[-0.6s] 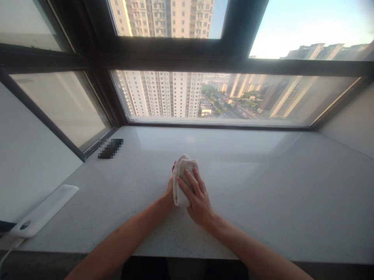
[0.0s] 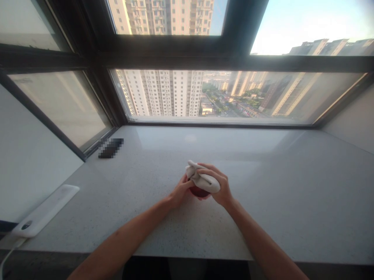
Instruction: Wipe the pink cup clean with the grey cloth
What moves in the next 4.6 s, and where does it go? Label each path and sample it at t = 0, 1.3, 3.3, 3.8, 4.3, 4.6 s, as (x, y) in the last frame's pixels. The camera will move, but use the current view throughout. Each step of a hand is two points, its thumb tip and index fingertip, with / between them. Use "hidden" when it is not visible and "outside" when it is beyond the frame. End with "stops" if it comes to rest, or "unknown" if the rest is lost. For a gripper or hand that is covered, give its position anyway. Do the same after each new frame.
pink cup: (200, 191) (202, 192) (196, 183) (188, 168) (195, 170) (203, 177)
grey cloth: (203, 178) (204, 177) hidden (206, 165) (206, 161) (210, 162)
left hand: (199, 183)/(200, 176) (199, 184)/(202, 177) (193, 173)/(197, 167) (196, 178)/(187, 163) (201, 186)/(189, 164) (208, 196)/(198, 168)
right hand: (202, 180)/(198, 173) (211, 174)/(200, 172) unknown

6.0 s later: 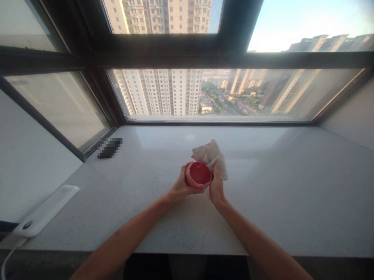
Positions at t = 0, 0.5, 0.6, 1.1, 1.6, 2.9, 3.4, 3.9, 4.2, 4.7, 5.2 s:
pink cup: (198, 176) (196, 176) (196, 176) (196, 177) (196, 183) stops
grey cloth: (212, 157) (208, 159) (208, 159) (217, 160) (197, 206) (202, 220) (204, 223) (215, 227) (212, 226) (197, 212) (195, 191)
left hand: (204, 194)/(193, 163) (203, 189)/(195, 165) (204, 189)/(195, 165) (203, 187)/(195, 167) (186, 188)/(185, 174) (209, 244)/(212, 245) (203, 226)/(204, 204) (212, 239)/(219, 235) (208, 266)/(218, 251) (191, 221)/(199, 216) (189, 193)/(193, 195)
right hand: (215, 164)/(206, 161) (208, 164)/(202, 164) (208, 164)/(202, 164) (221, 161)/(215, 156) (207, 197)/(204, 198) (226, 239)/(217, 236) (223, 221)/(215, 212) (232, 227)/(220, 209) (234, 235)/(225, 207) (196, 222)/(193, 200) (194, 196)/(195, 181)

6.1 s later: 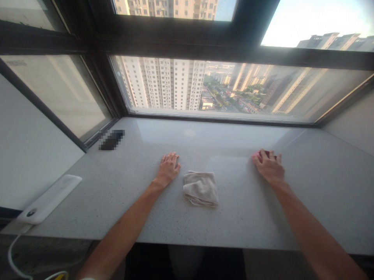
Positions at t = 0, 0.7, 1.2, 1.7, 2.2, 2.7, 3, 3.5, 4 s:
pink cup: (264, 157) (271, 161) (271, 161) (271, 161) (271, 161) (253, 158) (255, 158) (207, 156) (135, 150)
grey cloth: (200, 189) (239, 182) (301, 195) (301, 195) (301, 195) (301, 195) (301, 192) (205, 190) (125, 191)
left hand: (178, 163)/(179, 157) (178, 163)/(179, 157) (178, 163)/(179, 157) (182, 165)/(182, 156) (182, 165)/(183, 156) (214, 171)/(217, 162) (258, 168)/(257, 160) (205, 163)/(206, 163) (138, 156)/(137, 156)
right hand: (255, 155)/(261, 150) (230, 186)/(227, 172) (230, 171)/(229, 159) (202, 169)/(201, 159) (254, 154)/(279, 150) (245, 156)/(263, 150) (280, 177)/(288, 170) (195, 194)/(194, 178) (101, 208)/(103, 182)

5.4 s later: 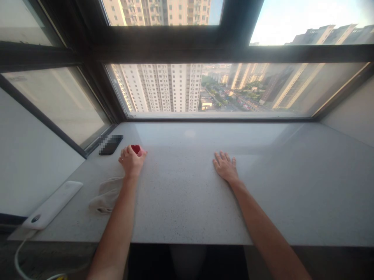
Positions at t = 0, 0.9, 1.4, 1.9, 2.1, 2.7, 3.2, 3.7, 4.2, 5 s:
pink cup: (136, 152) (191, 160) (190, 162) (190, 162) (190, 162) (190, 162) (190, 162) (190, 162) (190, 162) hidden
grey cloth: (108, 196) (108, 196) (117, 194) (189, 202) (190, 202) (191, 204) (191, 204) (191, 204) (182, 240) (190, 160)
left hand: (144, 151)/(131, 145) (200, 165)/(199, 164) (129, 186)/(129, 176) (203, 193)/(195, 180) (202, 191)/(196, 178) (171, 157)/(168, 150) stops

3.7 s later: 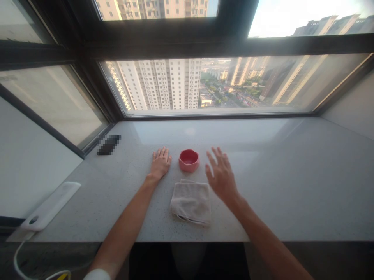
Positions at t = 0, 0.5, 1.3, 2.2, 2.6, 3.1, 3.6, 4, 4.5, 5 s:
pink cup: (189, 160) (189, 160) hidden (191, 167) (192, 167) (191, 167) (190, 166) (192, 169) (192, 166) (191, 165)
grey cloth: (191, 202) (181, 238) (189, 158) (200, 167) (200, 166) (202, 167) (200, 166) (200, 161) stops
left hand: (170, 156)/(168, 149) (170, 156)/(168, 150) (170, 157)/(168, 150) (197, 176)/(196, 162) (200, 178)/(196, 162) (192, 168)/(191, 156) (196, 173)/(192, 159) (200, 178)/(194, 162) (199, 182)/(189, 151) (197, 171)/(190, 154)
right hand: (206, 167)/(205, 153) (180, 257)/(172, 234) (184, 166)/(181, 154) (198, 155)/(194, 156) (201, 155)/(196, 161) (200, 156)/(196, 165) (198, 156)/(195, 166) (200, 155)/(195, 163) stops

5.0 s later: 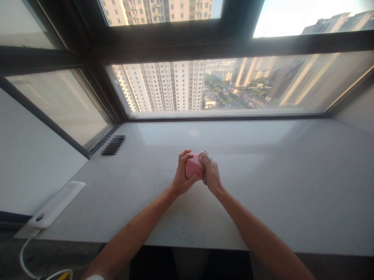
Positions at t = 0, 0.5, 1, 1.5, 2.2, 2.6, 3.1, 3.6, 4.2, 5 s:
left hand: (200, 173)/(193, 156) (193, 167)/(191, 156) (205, 184)/(199, 166) (205, 184)/(199, 166) (195, 171)/(194, 158) (197, 176)/(192, 158) (184, 159)/(189, 151) (198, 173)/(191, 156) (200, 177)/(193, 157) (206, 190)/(197, 158)
right hand: (202, 155)/(201, 164) (198, 159)/(201, 172) (203, 155)/(203, 164) (204, 155)/(203, 163) (203, 157)/(203, 167) (202, 155)/(201, 163) (200, 156)/(201, 169) (201, 159)/(203, 173) (203, 156)/(202, 165) (203, 154)/(203, 161)

